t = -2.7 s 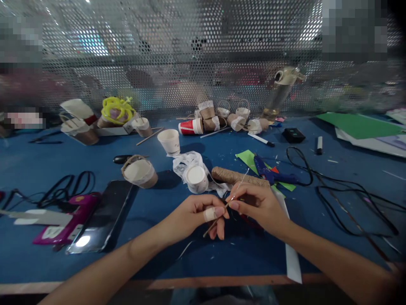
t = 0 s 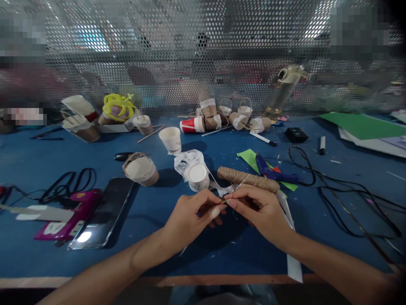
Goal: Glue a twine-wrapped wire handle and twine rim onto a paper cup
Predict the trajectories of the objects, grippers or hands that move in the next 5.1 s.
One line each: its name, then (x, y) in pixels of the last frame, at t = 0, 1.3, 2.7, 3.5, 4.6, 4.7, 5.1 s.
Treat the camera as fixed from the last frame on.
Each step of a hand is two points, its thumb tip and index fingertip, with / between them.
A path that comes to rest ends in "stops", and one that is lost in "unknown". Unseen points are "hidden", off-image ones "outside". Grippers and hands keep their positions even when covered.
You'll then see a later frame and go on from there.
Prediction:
left hand: (223, 208)/(222, 208) (223, 210)/(222, 211) (226, 203)/(229, 219) (225, 206)/(226, 211) stops

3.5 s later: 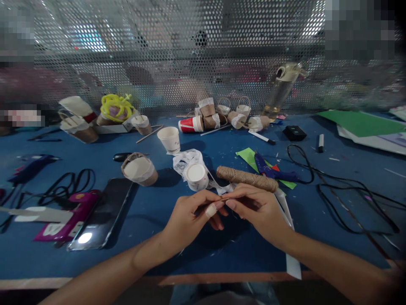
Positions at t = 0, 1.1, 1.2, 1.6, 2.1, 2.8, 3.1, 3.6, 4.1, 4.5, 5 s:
left hand: (223, 205)/(225, 210) (223, 204)/(224, 211) (221, 204)/(224, 208) (221, 205)/(225, 209) (224, 203)/(224, 211) (224, 204)/(227, 218) (224, 202)/(223, 210) (218, 208)/(224, 208) (222, 204)/(224, 213) (220, 205)/(222, 207) (223, 206)/(225, 215)
right hand: (227, 204)/(222, 202) (228, 200)/(225, 201) (228, 202)/(227, 202) (229, 202)/(226, 202) (227, 201)/(226, 200) (229, 204)/(228, 206) (228, 201)/(225, 199) (229, 204)/(229, 206) (231, 203)/(227, 200) (231, 202)/(230, 200) (230, 201)/(227, 201)

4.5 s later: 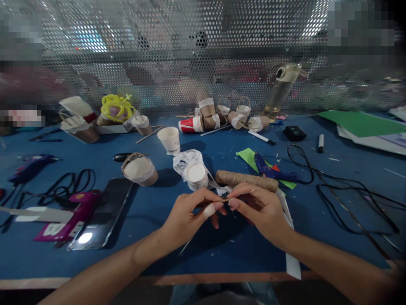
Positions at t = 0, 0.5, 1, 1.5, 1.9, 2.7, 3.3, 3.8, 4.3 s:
left hand: (220, 205)/(222, 207) (223, 206)/(225, 215) (221, 205)/(224, 215) (222, 202)/(226, 214) (224, 203)/(227, 214) (223, 205)/(223, 209) (223, 204)/(224, 215) (223, 205)/(224, 209) (223, 200)/(227, 215)

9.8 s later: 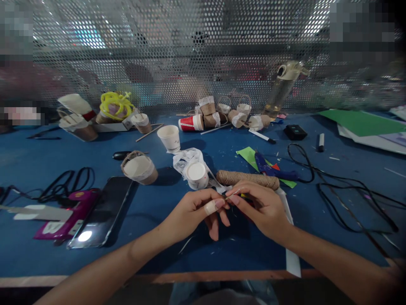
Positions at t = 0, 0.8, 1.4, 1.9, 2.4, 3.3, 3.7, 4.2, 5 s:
left hand: (226, 201)/(225, 213) (224, 200)/(222, 203) (225, 201)/(222, 204) (223, 201)/(228, 201) (224, 201)/(228, 207) (223, 201)/(223, 206) (222, 205)/(224, 206) (224, 201)/(227, 210) (226, 204)/(225, 206)

